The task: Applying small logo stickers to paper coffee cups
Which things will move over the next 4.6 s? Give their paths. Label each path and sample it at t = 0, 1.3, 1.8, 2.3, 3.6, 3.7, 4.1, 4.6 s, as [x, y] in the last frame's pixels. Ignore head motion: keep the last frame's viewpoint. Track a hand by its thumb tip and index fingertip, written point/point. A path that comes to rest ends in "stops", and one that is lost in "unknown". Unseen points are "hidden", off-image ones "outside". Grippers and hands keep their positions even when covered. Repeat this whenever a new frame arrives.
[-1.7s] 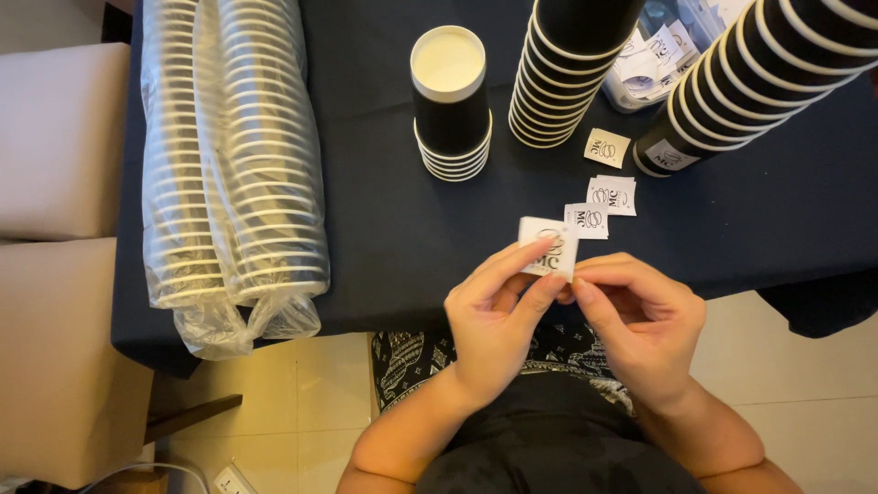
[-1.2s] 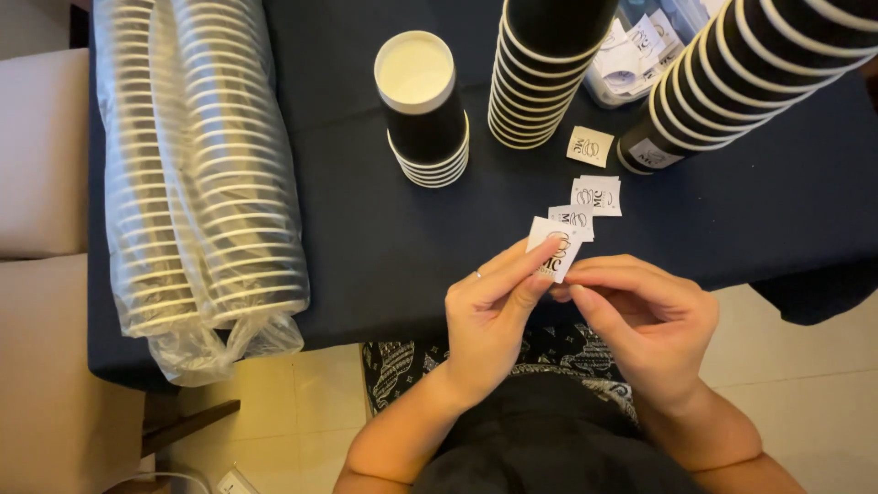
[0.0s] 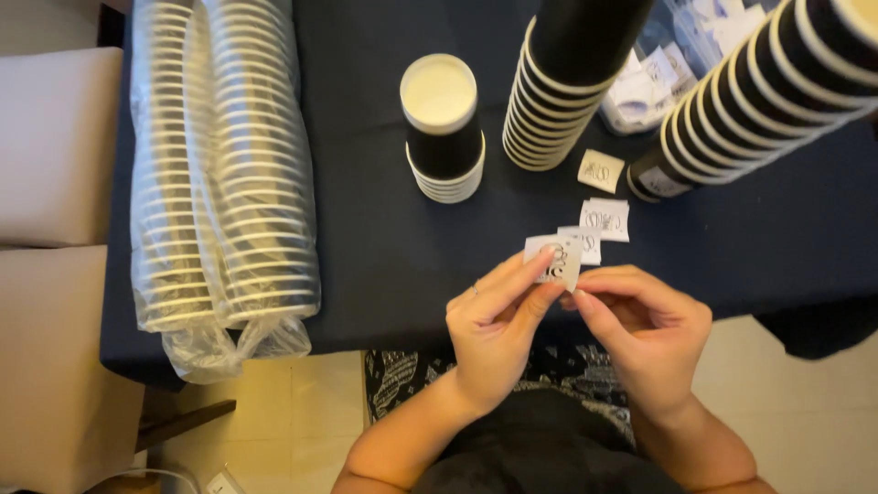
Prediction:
white MC logo sticker: [553, 262] [547, 244] [548, 243] [541, 245] [445, 50] [417, 26] outside outside
black paper cup: [442, 129] [442, 129] [442, 129] [442, 129] [442, 129] [442, 129] [453, 119] [566, 116]
short stack of black paper cups: [446, 170] [446, 170] [446, 170] [446, 170] [446, 170] [450, 153] [457, 152] [451, 143]
left hand: [557, 283]/[549, 255] [520, 251]/[523, 250] [527, 262]/[516, 245] [531, 272]/[509, 245] [482, 180]/[391, 99] [485, 174]/[408, 93] [494, 171]/[429, 98] [492, 175]/[410, 97]

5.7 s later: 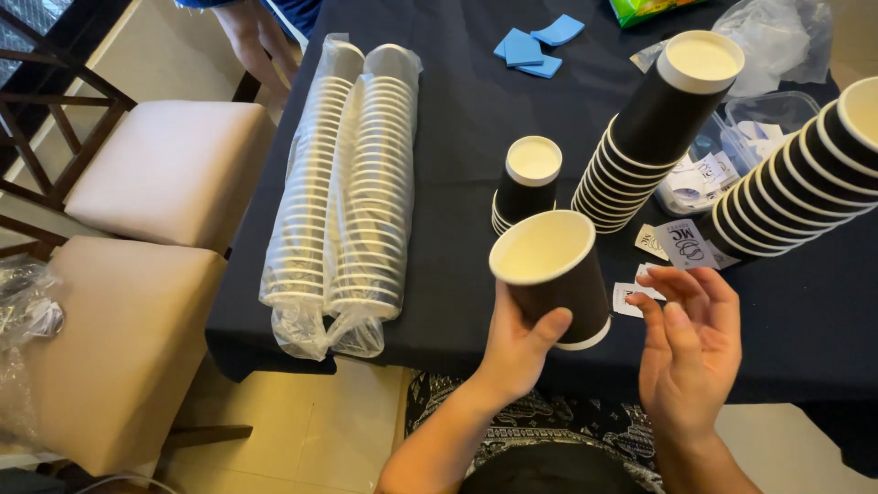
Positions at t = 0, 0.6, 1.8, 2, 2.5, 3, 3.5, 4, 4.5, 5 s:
white MC logo sticker: [685, 244] [651, 244] [607, 301] [607, 294] [587, 297] [588, 296] [583, 292] [578, 293] stops
black paper cup: [554, 279] [573, 272] [562, 283] [558, 281] [564, 285] [567, 287] [567, 284] [570, 289] [563, 288] [573, 281]
left hand: [563, 312]/[533, 248] [563, 306]/[516, 247] [569, 300]/[548, 245] [565, 295]/[533, 243] [548, 299]/[527, 242] [576, 313]/[531, 245] [565, 298]/[529, 242] [560, 303]/[536, 248] [539, 300]/[528, 253] [530, 285]/[540, 241]
right hand: [672, 307]/[693, 271] [587, 324]/[663, 269] [610, 309]/[631, 299] [614, 298]/[626, 284] [593, 304]/[603, 257] [595, 303]/[623, 254] [595, 298]/[620, 255] [585, 284]/[619, 244] [552, 319]/[632, 240] [555, 345]/[625, 232]

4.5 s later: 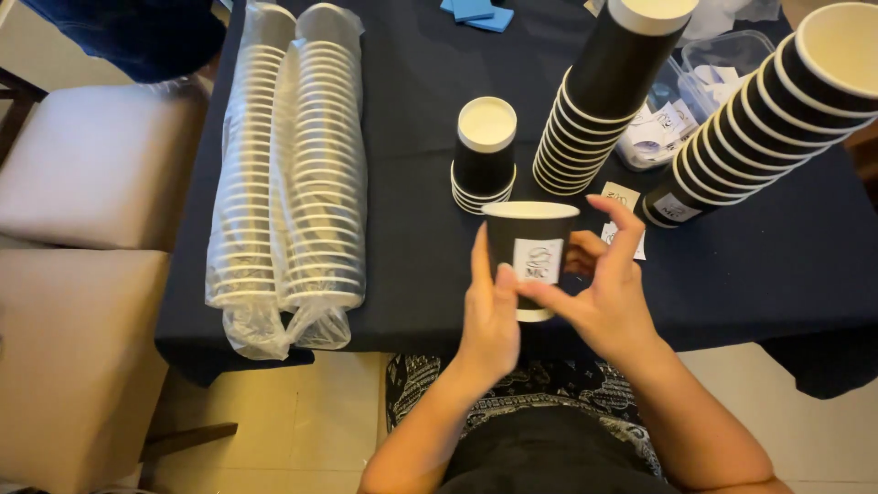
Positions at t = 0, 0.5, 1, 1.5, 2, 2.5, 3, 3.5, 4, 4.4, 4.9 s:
white MC logo sticker: [536, 261] [543, 259] hidden hidden hidden hidden [527, 224] stops
black paper cup: [528, 258] [538, 249] [608, 237] [726, 177] [545, 194] [537, 194] stops
black paper cup: [486, 145] [486, 145] [486, 145] [481, 151] [433, 161] [461, 177] stops
short stack of black paper cups: [483, 178] [483, 178] [483, 178] [484, 174] [440, 180] [462, 199] stops
white MC logo sticker: [625, 240] [625, 240] [625, 240] [625, 240] [625, 240] [620, 242] [606, 252] [584, 298] [556, 265] [546, 268] [539, 269]
left hand: [504, 273]/[490, 223] [494, 259]/[502, 210] [534, 284]/[540, 223] [515, 207]/[441, 121] [479, 194]/[404, 149] [493, 220]/[432, 160] [433, 234]/[422, 214] [568, 292]/[576, 303] [549, 270]/[555, 247] [559, 277]/[557, 253] [565, 290]/[545, 252]
right hand: [521, 290]/[597, 201] [526, 317]/[589, 193] [591, 304]/[671, 167] [677, 250]/outside [511, 250]/[589, 174] [626, 252]/[630, 231] [617, 251]/[621, 250] [589, 306]/[607, 264] [560, 295]/[560, 290] [563, 288]/[562, 279] [567, 292]/[563, 289]

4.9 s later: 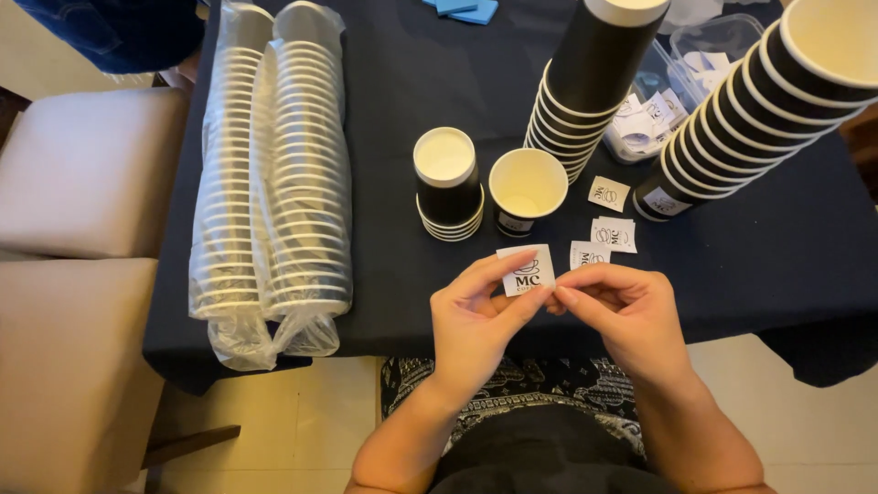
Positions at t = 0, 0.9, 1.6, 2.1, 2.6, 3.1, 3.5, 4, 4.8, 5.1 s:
black paper cup: [447, 176] [447, 176] [447, 176] [447, 176] [447, 176] [447, 176] [447, 176] [447, 176] [440, 193] [539, 156]
short stack of black paper cups: [450, 206] [450, 206] [450, 206] [450, 206] [450, 206] [450, 206] [450, 206] [450, 206] [435, 222] [437, 217]
white MC logo sticker: [525, 270] [522, 274] [524, 273] [545, 275] [578, 272] [558, 252] [578, 253] [545, 221] [379, 144] [646, 174]
left hand: [552, 292]/[532, 252] [551, 301]/[528, 256] [552, 299]/[530, 254] [572, 313]/[560, 278] [555, 268]/[557, 276] [529, 257]/[529, 261] [564, 280]/[546, 266] [499, 270]/[411, 216] [477, 241]/[416, 178] [442, 242]/[370, 204]
right hand: [556, 292]/[552, 289] [559, 302]/[555, 301] [559, 301]/[556, 299] [569, 304]/[569, 298] [617, 284]/[619, 286] [806, 112]/[803, 104] [707, 250]/[677, 256] [568, 214]/[569, 218] [412, 216]/[414, 127] [500, 216]/[633, 127]

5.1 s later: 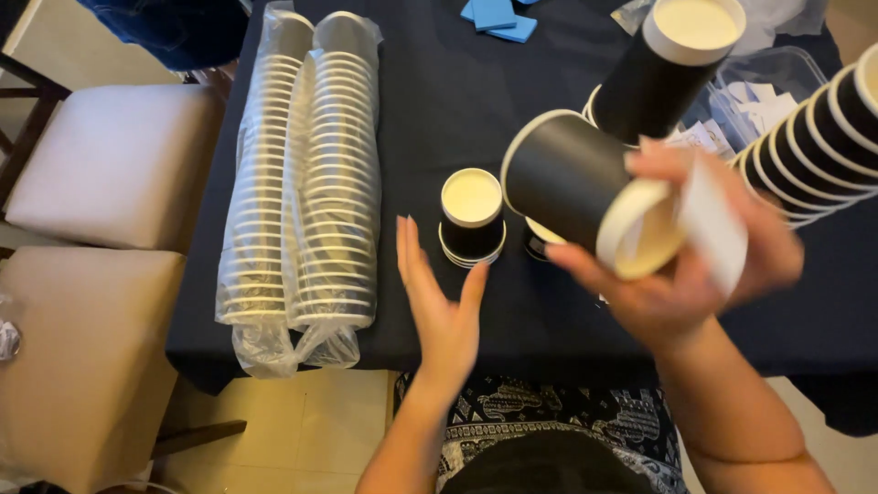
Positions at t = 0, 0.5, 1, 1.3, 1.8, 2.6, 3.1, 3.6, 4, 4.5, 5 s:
black paper cup: [593, 191] [524, 321] [528, 325] [560, 323] [577, 288] [580, 291] [586, 296] [575, 295] [576, 301] [624, 212] [574, 193]
white MC logo sticker: [713, 224] [514, 491] outside [672, 363] [604, 324] [593, 309] [594, 314] [583, 314] [583, 321] [612, 270] hidden
left hand: [478, 263]/[408, 222] [519, 329]/[532, 295] [521, 336]/[520, 282] [535, 333]/[530, 262] [549, 299]/[520, 220] [591, 324]/[524, 225] [572, 308]/[529, 227] [561, 315]/[512, 236] [559, 320]/[512, 245] [557, 344]/[507, 201] [501, 262]/[422, 204]
right hand: [550, 250]/[706, 179] [503, 449]/[537, 469] [820, 294]/outside [705, 352]/[699, 345] [609, 312]/[639, 323] [602, 300]/[629, 311] [577, 291]/[656, 307] [588, 294]/[624, 310] [592, 296]/[631, 314] [607, 275]/[729, 138] [551, 234]/[622, 168]

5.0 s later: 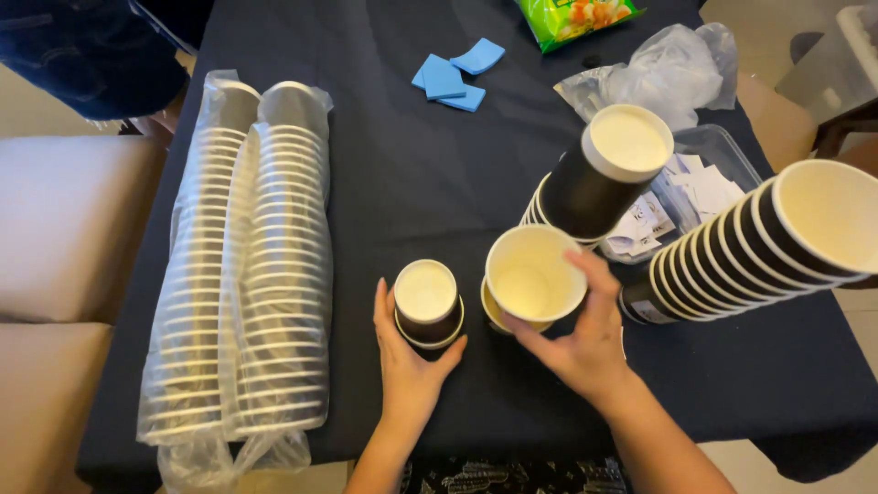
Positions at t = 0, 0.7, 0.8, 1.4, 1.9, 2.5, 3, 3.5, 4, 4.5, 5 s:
black paper cup: [428, 301] [459, 367] [462, 370] [588, 390] [487, 448] [471, 349] [480, 362] stops
short stack of black paper cups: [429, 317] [435, 325] [439, 324] [409, 298] stops
white MC logo sticker: [606, 340] [606, 340] [606, 340] [606, 340] [606, 340] [600, 346] [611, 362] [537, 415] stops
left hand: [463, 341]/[378, 284] [441, 367]/[426, 334] [440, 348]/[422, 324] [440, 327]/[379, 280] [468, 407]/[486, 379] [501, 390]/[428, 322] [492, 459]/[497, 451] [543, 441]/[535, 415] [543, 443]/[529, 414] stops
right hand: [512, 318]/[578, 258] [427, 411]/[442, 369] [434, 416]/[444, 395] [659, 375]/[617, 324] [550, 394]/[509, 379] [600, 333]/[601, 327] [619, 351]/[614, 344] [554, 432]/[555, 416] [564, 437]/[555, 432] [566, 436]/[559, 431] [570, 444]/[564, 443]

